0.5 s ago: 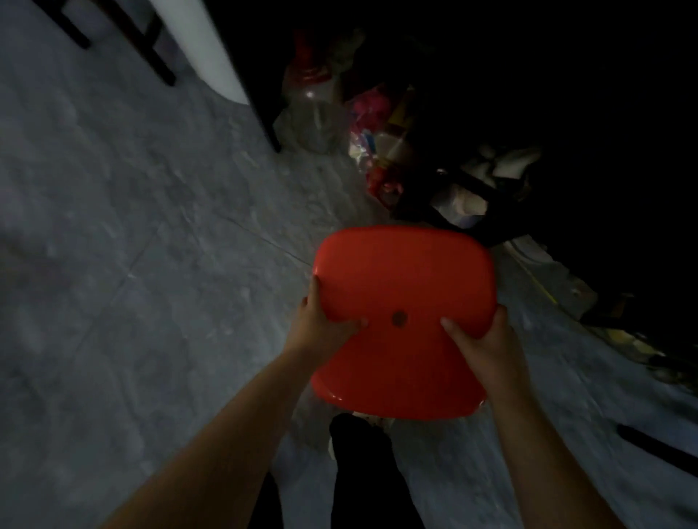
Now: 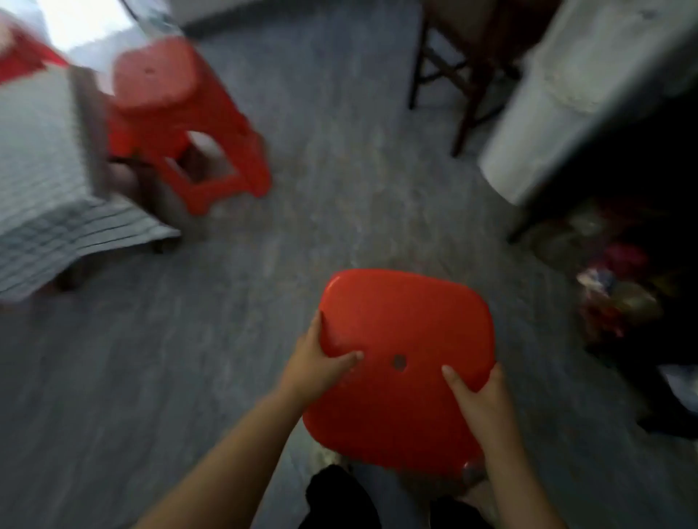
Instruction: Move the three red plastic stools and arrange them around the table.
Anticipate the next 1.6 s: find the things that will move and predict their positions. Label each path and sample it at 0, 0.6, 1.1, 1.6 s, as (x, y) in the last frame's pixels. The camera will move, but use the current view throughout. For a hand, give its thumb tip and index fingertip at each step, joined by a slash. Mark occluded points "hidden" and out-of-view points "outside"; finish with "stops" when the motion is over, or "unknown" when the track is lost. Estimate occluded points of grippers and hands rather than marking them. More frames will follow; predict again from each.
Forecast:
red plastic stool: (400, 368) outside outside outside
left hand: (369, 352)/(324, 308) outside outside outside
right hand: (439, 367)/(482, 351) (53, 321)/(98, 286) (2, 280)/(38, 251) (26, 302)/(67, 265)

